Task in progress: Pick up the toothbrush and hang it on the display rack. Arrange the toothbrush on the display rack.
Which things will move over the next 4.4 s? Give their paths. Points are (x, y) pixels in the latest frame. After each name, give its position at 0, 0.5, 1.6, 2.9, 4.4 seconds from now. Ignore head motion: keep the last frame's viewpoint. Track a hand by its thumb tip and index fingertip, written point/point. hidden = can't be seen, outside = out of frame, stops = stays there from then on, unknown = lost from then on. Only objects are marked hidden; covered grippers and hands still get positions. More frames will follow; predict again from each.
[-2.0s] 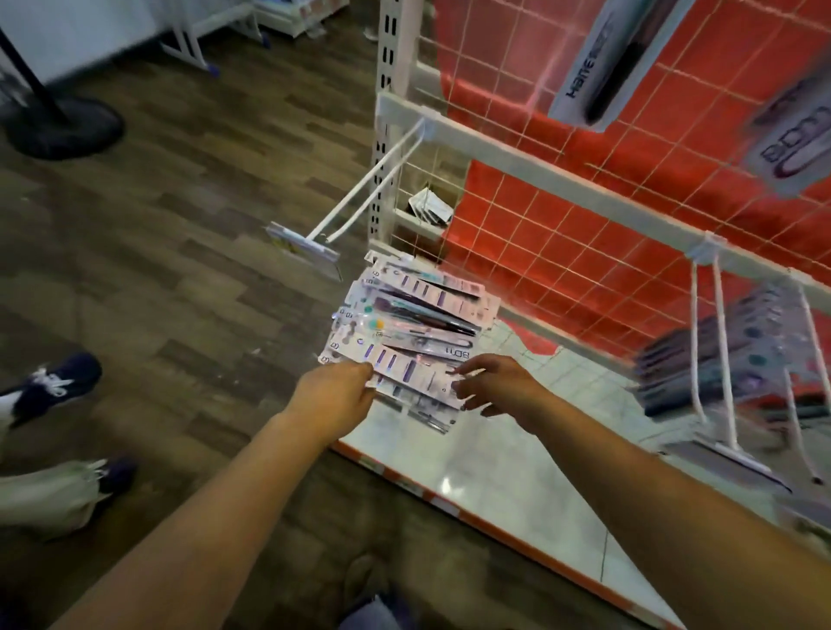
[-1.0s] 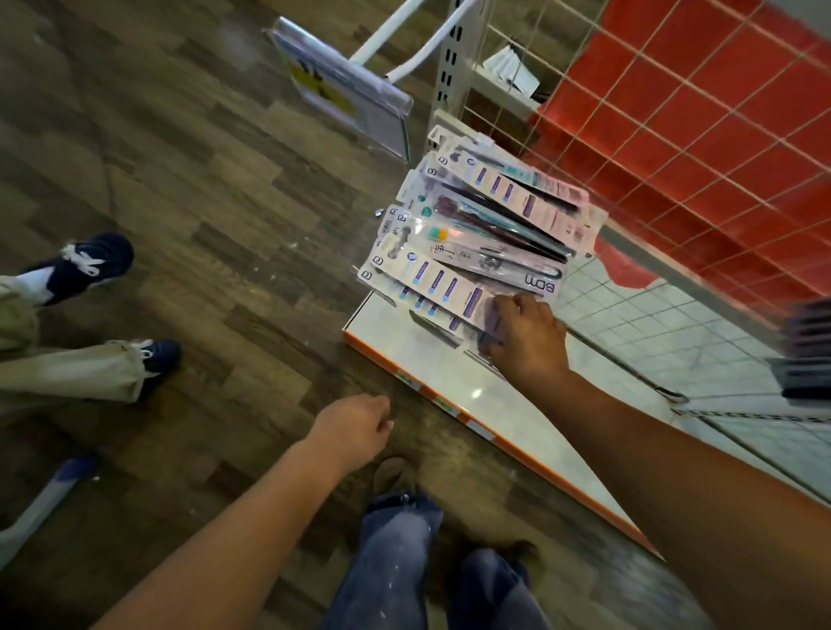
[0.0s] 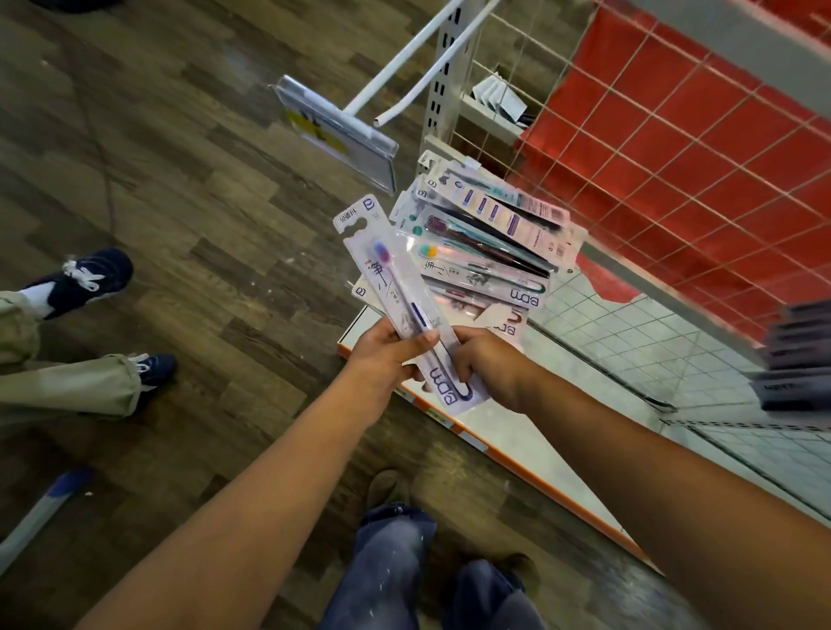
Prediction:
BOM toothbrush pack with pink-purple bristles: (409, 305) (355, 307) (426, 319) outside hidden
BOM toothbrush pack with teal-orange bristles and dark green handle: (473, 271) (451, 266) (518, 270) hidden hidden
left hand: (436, 337)/(433, 323) (390, 336)/(382, 319) (453, 355)/(447, 335) outside outside
right hand: (453, 375)/(425, 356) (461, 289)/(466, 252) (491, 288)/(531, 223) unknown

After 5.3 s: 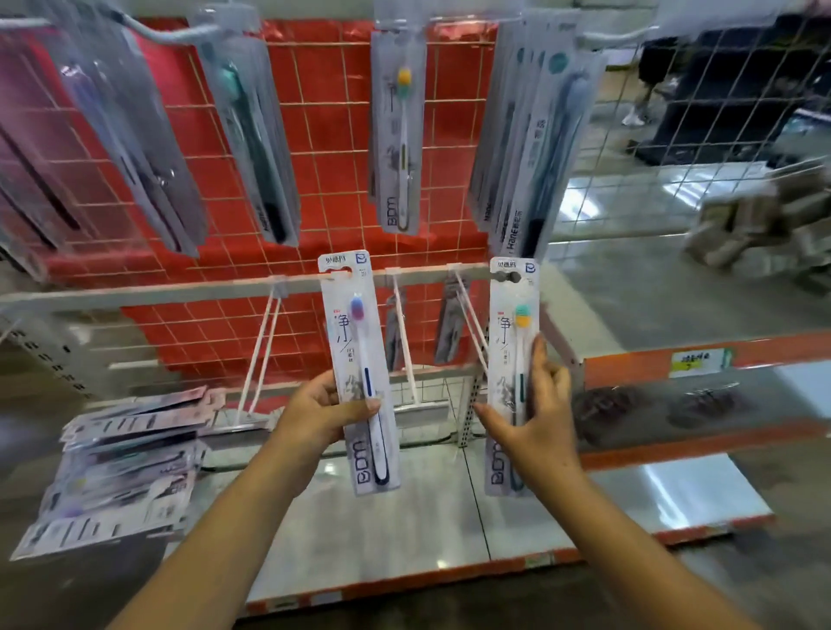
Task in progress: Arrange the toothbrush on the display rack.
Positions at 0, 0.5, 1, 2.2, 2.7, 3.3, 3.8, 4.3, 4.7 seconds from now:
BOM toothbrush pack with pink-purple bristles: (360, 372) (359, 435) (233, 526) outside outside (409, 528) (406, 469) (414, 436) (418, 426)
BOM toothbrush pack with teal-orange bristles and dark green handle: (513, 375) (504, 436) (442, 530) outside outside (480, 525) (475, 477) (463, 454) (464, 454)
left hand: (378, 404)/(374, 379) (377, 460)/(375, 437) (271, 554)/(268, 516) outside/(283, 621) outside (419, 541)/(415, 522) (414, 480)/(412, 464) (417, 451)/(417, 436) (421, 442)/(419, 423)
right hand: (476, 404)/(543, 326) (471, 462)/(530, 378) (410, 539)/(475, 436) outside/(512, 523) outside/(574, 546) (461, 536)/(489, 470) (456, 479)/(490, 435) (441, 456)/(478, 417) (444, 454)/(480, 424)

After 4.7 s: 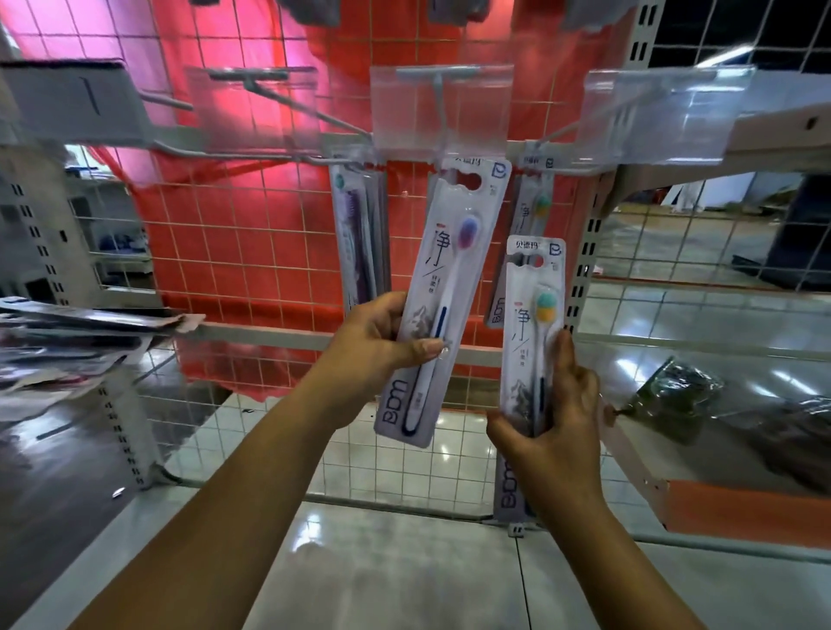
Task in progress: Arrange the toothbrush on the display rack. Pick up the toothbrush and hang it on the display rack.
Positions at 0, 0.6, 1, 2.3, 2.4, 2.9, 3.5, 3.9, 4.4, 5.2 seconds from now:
BOM toothbrush pack with pink-purple bristles: (443, 301) (459, 308) (426, 288) (440, 254) stops
BOM toothbrush pack with teal-orange bristles and dark green handle: (530, 377) (526, 387) (522, 393) (567, 336) (587, 335) (565, 292) (541, 257) (523, 237) stops
left hand: (444, 341)/(446, 302) (455, 347)/(461, 314) (430, 323)/(433, 289) (429, 360)/(418, 353) (436, 358)/(426, 347) (435, 371)/(430, 352) (433, 388)/(425, 374) (427, 404)/(422, 383) (445, 368)/(427, 351) outside
right hand: (486, 411)/(568, 326) (485, 412)/(556, 334) (483, 422)/(554, 344) (522, 365)/(619, 286) (539, 357)/(640, 281) (518, 335)/(612, 237) (511, 297)/(566, 216) (467, 392)/(467, 341) (457, 378)/(442, 352) outside

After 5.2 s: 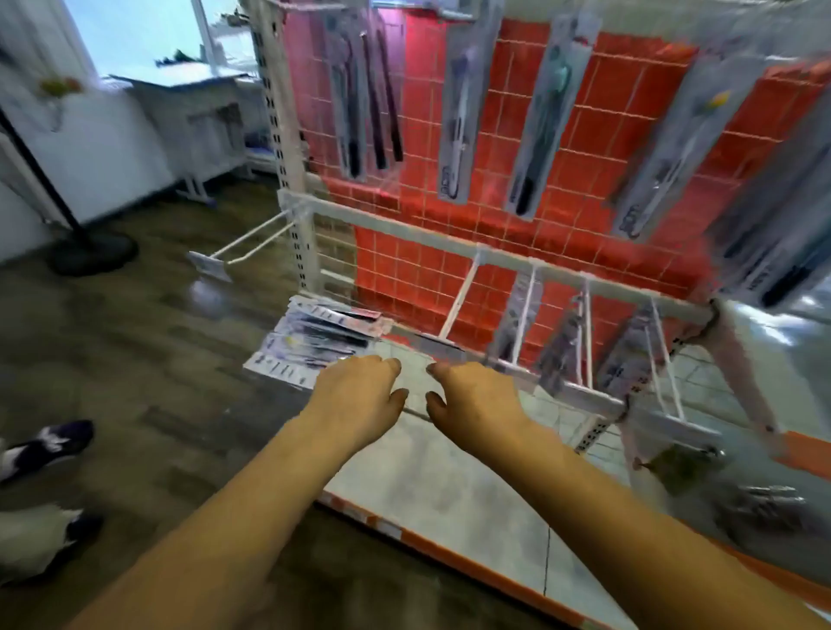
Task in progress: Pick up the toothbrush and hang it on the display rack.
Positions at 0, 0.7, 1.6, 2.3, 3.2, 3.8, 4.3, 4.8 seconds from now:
BOM toothbrush pack with yellow bristles and olive-trimmed handle: hidden hidden hidden hidden (324, 321) (329, 315) (333, 314) (334, 302)
left hand: (409, 380)/(398, 365) (300, 331)/(294, 331) (306, 342)/(307, 342) (313, 348)/(316, 346) (317, 351)/(319, 346) (319, 353)/(319, 348) (322, 353)/(323, 350) (319, 335)/(321, 333)
right hand: (426, 384)/(427, 369) (317, 334)/(318, 332) (321, 323)/(334, 291) (317, 330)/(336, 299) (329, 325)/(333, 295) (329, 314)/(337, 318) (334, 311)/(342, 315) (334, 302)/(337, 301)

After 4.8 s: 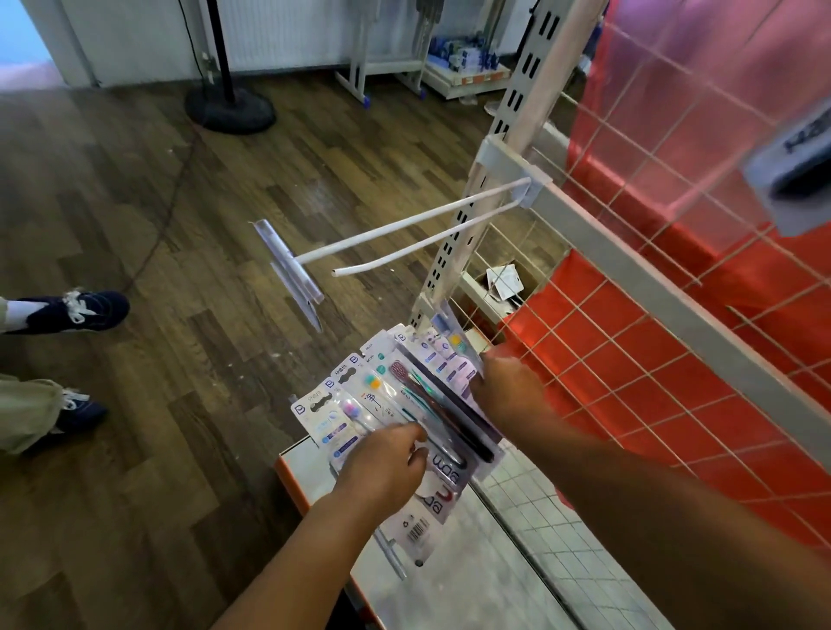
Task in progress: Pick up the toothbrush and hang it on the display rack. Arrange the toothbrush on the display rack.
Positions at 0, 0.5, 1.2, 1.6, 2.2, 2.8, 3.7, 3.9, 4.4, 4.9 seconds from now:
BOM toothbrush pack with yellow bristles and olive-trimmed handle: (473, 366) (464, 407) (511, 448) (636, 444) (709, 421) hidden hidden hidden hidden hidden
Hane toothbrush pack with blue brush: (465, 361) (431, 377) (468, 391) (558, 352) (251, 227) hidden hidden hidden hidden hidden
left hand: (429, 439)/(431, 424) (414, 406)/(410, 392) (490, 430)/(495, 398) (565, 423)/(571, 372) (312, 344)/(360, 291) (211, 521)/(374, 367) unknown
right hand: (474, 371)/(477, 366) (441, 380)/(440, 371) (482, 400)/(472, 371) (610, 343)/(589, 322) (578, 359)/(596, 259) unknown

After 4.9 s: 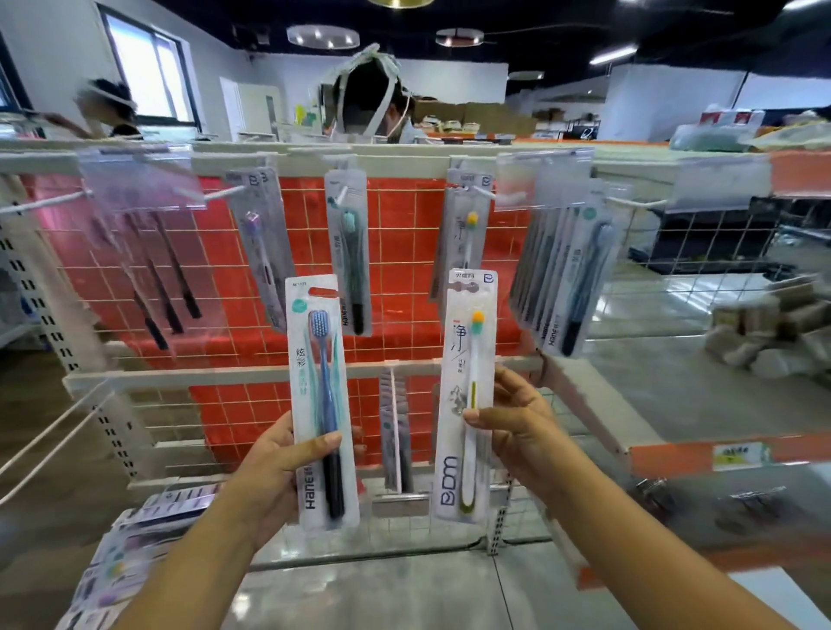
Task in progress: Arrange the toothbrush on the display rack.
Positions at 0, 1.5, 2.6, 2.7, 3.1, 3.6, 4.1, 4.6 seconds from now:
BOM toothbrush pack with yellow bristles and olive-trimmed handle: (465, 395) (497, 282) (493, 261) stops
Hane toothbrush pack with blue brush: (323, 401) (406, 377) (475, 367) (492, 366) (552, 323) (605, 291) (596, 289) (575, 272)
left hand: (343, 441)/(347, 405) (434, 408)/(433, 380) (514, 416)/(499, 373) (531, 418)/(514, 373) (556, 400)/(558, 382) (510, 408)/(503, 387) (510, 415)/(500, 397) (499, 429)/(489, 408)
right hand: (461, 427)/(454, 371) (490, 295)/(510, 249) (507, 359)/(491, 342) (503, 374)/(493, 353) (554, 336)/(555, 326) (607, 296)/(605, 293) (604, 283)/(596, 290) (594, 316)/(576, 335)

